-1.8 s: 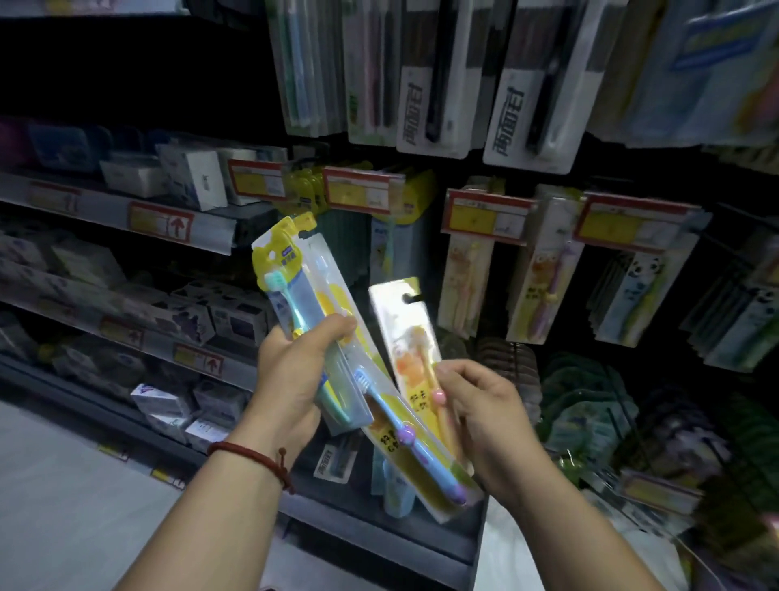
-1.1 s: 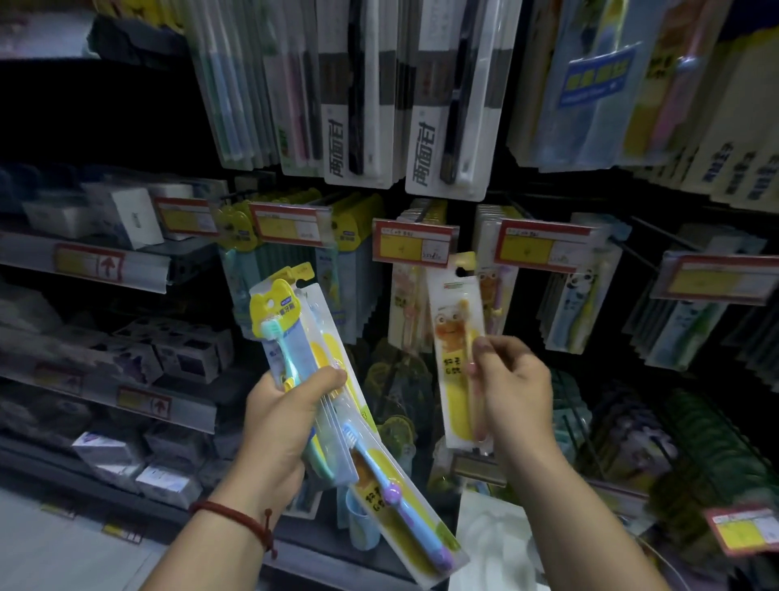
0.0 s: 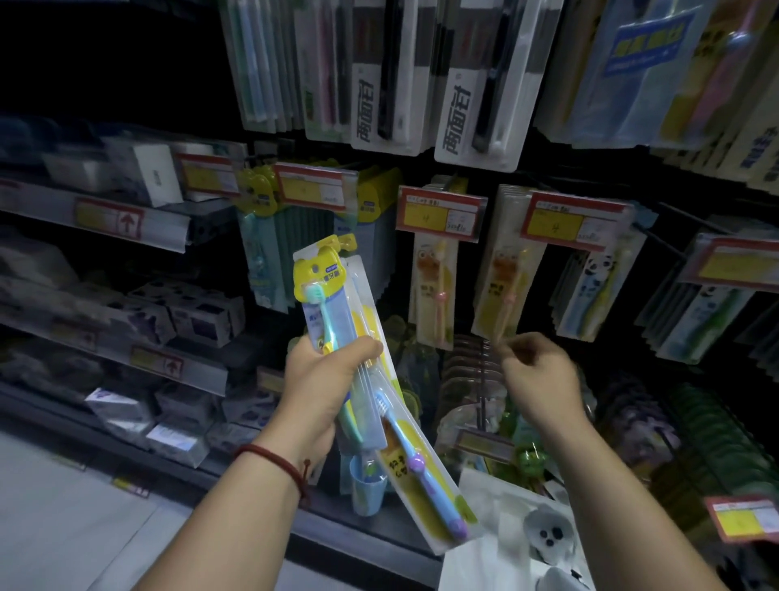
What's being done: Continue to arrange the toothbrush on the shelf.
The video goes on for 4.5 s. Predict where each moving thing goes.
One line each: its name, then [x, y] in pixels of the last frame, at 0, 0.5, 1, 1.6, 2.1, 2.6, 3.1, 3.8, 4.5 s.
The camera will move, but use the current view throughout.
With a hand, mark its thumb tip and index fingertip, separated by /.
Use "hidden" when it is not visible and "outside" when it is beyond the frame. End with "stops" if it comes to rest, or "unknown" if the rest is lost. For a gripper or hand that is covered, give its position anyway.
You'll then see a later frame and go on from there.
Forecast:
frog toothbrush pack with blue brush: [410, 456] [391, 422] [393, 363] [445, 299] [427, 277] stops
frog toothbrush pack with blue-purple brush: [365, 317] [307, 315] [276, 333] [318, 344] [343, 339] [335, 340] [424, 317] [510, 280] [512, 290]
frog toothbrush pack with yellow-pink brush: hidden hidden hidden hidden hidden hidden [368, 383] [387, 361] [388, 358]
blue toothbrush pack with yellow bear-shaped top: [338, 353] [290, 343] [248, 346] [289, 353] [310, 348] [300, 341] [335, 344] [357, 352] [357, 356]
left hand: [380, 344]/[369, 333] [332, 328]/[309, 328] [289, 331]/[267, 334] [332, 345]/[309, 340] [349, 352]/[337, 331] [339, 352]/[328, 330] [377, 352]/[351, 336] [397, 364]/[375, 348] [403, 366]/[377, 346]
right hand: [493, 340]/[494, 348] [390, 438]/[399, 434] [395, 370]/[394, 374] [447, 281]/[448, 291] [388, 347]/[389, 344] [353, 377]/[344, 374] [441, 369]/[434, 365] [528, 334]/[518, 327] [524, 346]/[514, 348]

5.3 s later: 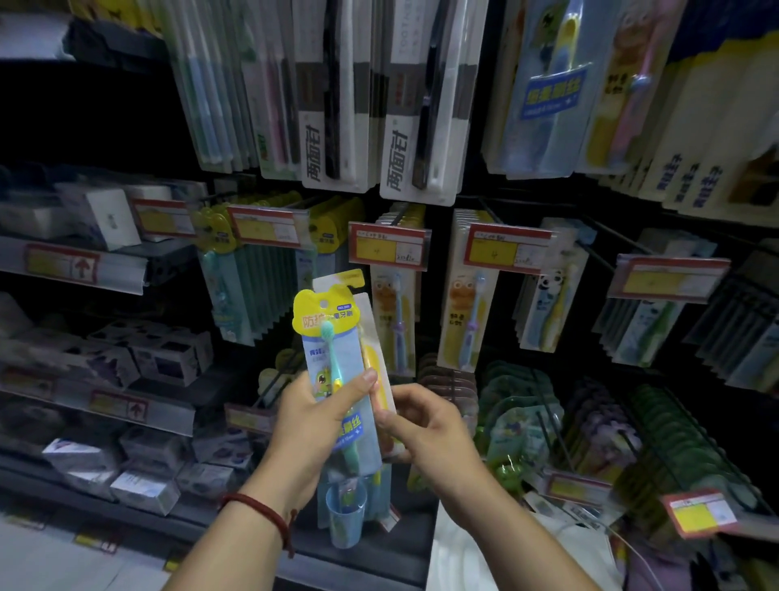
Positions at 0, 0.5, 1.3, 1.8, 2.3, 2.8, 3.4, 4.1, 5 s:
frog toothbrush pack with yellow-pink brush: [374, 366] [459, 317] [469, 311] stops
blue toothbrush pack with yellow bear-shaped top: [337, 378] [342, 386] [321, 381] [288, 354] [274, 338] [292, 320] [282, 314] [292, 312] [313, 287]
left hand: [370, 376]/[366, 369] [364, 382]/[360, 379] [311, 364]/[316, 360] [274, 349]/[276, 342] [257, 365]/[260, 359] [270, 369]/[274, 340] [258, 359]/[264, 329] [266, 367]/[273, 335] [294, 400]/[286, 362]
right hand: [380, 414]/[374, 405] [466, 368]/[464, 355] [466, 381]/[475, 366] [322, 413]/[317, 398] [306, 397]/[291, 385] [309, 375]/[294, 363] [296, 367]/[278, 345] [304, 365]/[291, 343] [340, 392]/[353, 362]

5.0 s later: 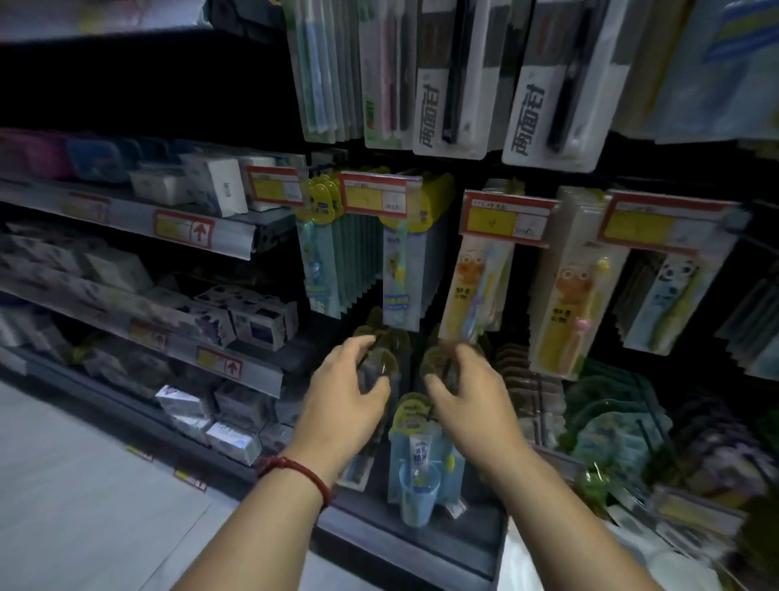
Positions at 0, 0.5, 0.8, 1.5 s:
left hand: [384, 374]/[376, 336] [590, 427]/[545, 346] outside outside
right hand: [430, 371]/[441, 342] [617, 433]/[611, 360] outside outside

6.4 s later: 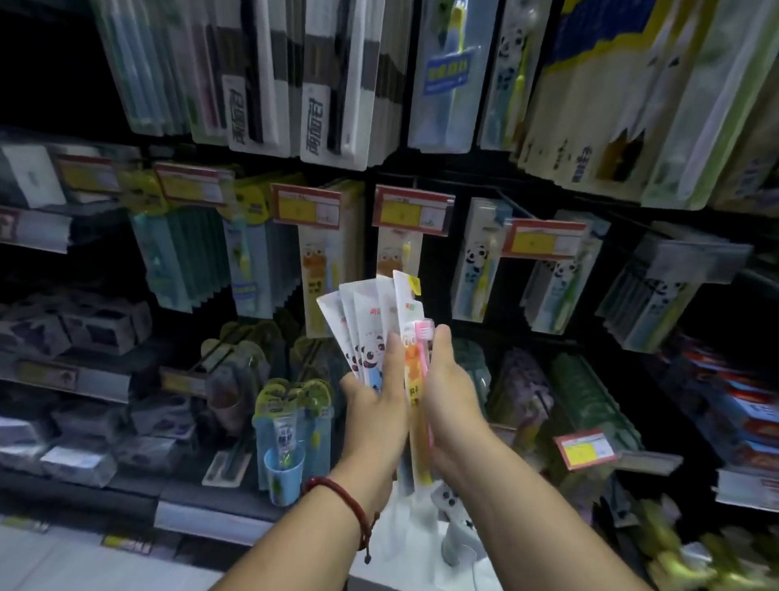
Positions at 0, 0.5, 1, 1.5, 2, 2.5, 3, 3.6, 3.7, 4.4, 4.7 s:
frog toothbrush pack with pink brush: [416, 372] [370, 366] [378, 349] [395, 298] [399, 281] stops
panda toothbrush pack with yellow brush: hidden hidden [325, 350] [319, 351] [327, 356] [416, 363] [481, 371] [524, 345] [523, 344] [486, 279] [486, 279]
panda toothbrush pack with blue brush: hidden hidden [292, 335] [285, 333] [298, 342] [381, 354] [441, 354] [457, 327] [458, 321] [457, 314] [458, 334]
right hand: [440, 326]/[391, 354] [367, 354]/[350, 348] [381, 328]/[371, 326] [404, 275]/[398, 265] [401, 313]/[409, 305] [391, 361]/[398, 345] [480, 356]/[476, 371] [530, 370]/[527, 330] [529, 360]/[524, 315] [493, 298]/[517, 291] [496, 345]/[486, 329]

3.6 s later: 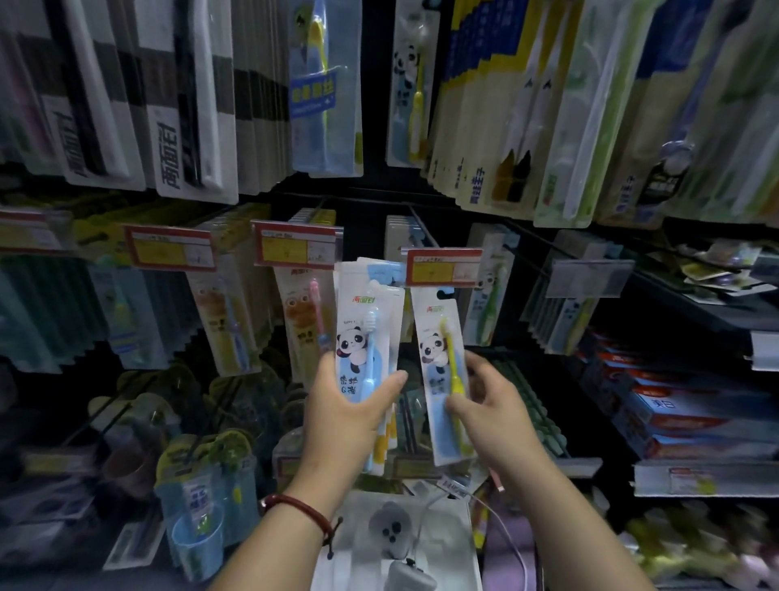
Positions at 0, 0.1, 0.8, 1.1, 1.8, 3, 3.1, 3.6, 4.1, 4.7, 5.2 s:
panda toothbrush pack with yellow brush: [443, 372] [442, 370] [406, 301] stops
panda toothbrush pack with blue brush: [365, 366] [367, 358] [372, 349] [372, 369] [487, 357] [491, 296] stops
panda toothbrush pack with orange brush: hidden hidden hidden hidden [453, 368] [458, 353] [459, 355] [508, 364] [581, 345] [594, 320] [584, 313]
panda toothbrush pack with blue brush: hidden hidden hidden hidden [475, 351] [472, 326] [474, 331] [533, 360] [568, 348] [574, 332] [550, 345]
left hand: [405, 375]/[371, 350] [405, 369]/[369, 341] [405, 357]/[371, 335] [414, 363]/[374, 347] [462, 394]/[454, 362] [460, 373]/[445, 345] [464, 374]/[444, 345] [501, 397]/[486, 370] [491, 376]/[496, 351] [500, 369]/[500, 349] [481, 367]/[483, 353]
right hand: [450, 397]/[444, 355] [448, 386]/[441, 339] [413, 320]/[439, 309] [415, 374]/[404, 358] [494, 390]/[487, 356] [496, 360]/[487, 340] [493, 368]/[479, 356] [504, 424]/[514, 405] [580, 398]/[582, 373] [595, 360]/[621, 358] [505, 389]/[505, 381]

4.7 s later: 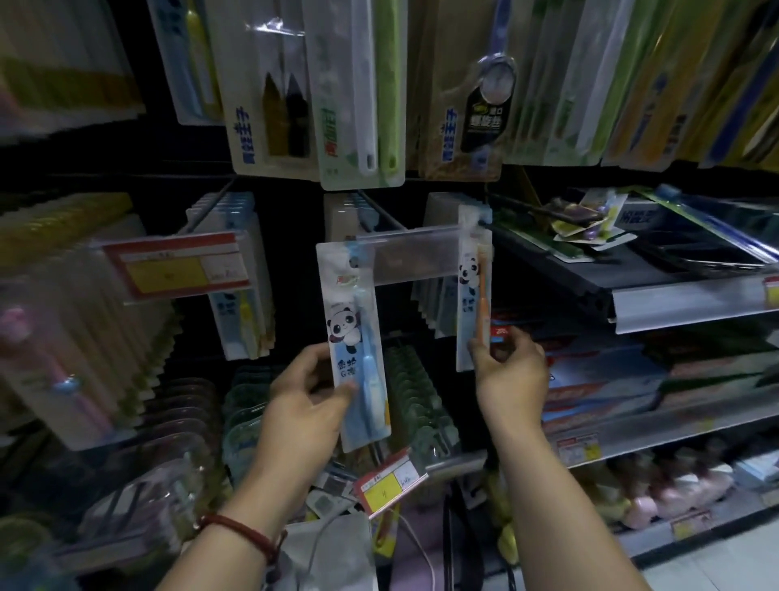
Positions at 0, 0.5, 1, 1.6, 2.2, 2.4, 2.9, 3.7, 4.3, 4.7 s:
panda toothbrush pack with blue brush: [354, 345] [300, 379] [137, 407] [129, 342] [154, 325] [84, 324] [84, 324] hidden hidden hidden
panda toothbrush pack with yellow brush: [189, 49] [189, 49] [189, 49] [189, 49] [189, 49] [189, 49] [189, 49] [189, 49] [215, 32] outside
left hand: [354, 375]/[351, 350] [325, 378]/[320, 363] [230, 433]/[223, 392] [213, 393]/[195, 347] [236, 393]/[198, 338] [231, 427]/[210, 364] [16, 443]/[45, 304] outside outside/[171, 5] outside
right hand: [473, 339]/[503, 331] [358, 400]/[357, 390] [273, 433]/[265, 413] [238, 392]/[236, 370] [265, 376]/[282, 352] [251, 411]/[269, 366] [62, 415]/[124, 265] outside [260, 87]/[231, 100] outside/[188, 21]

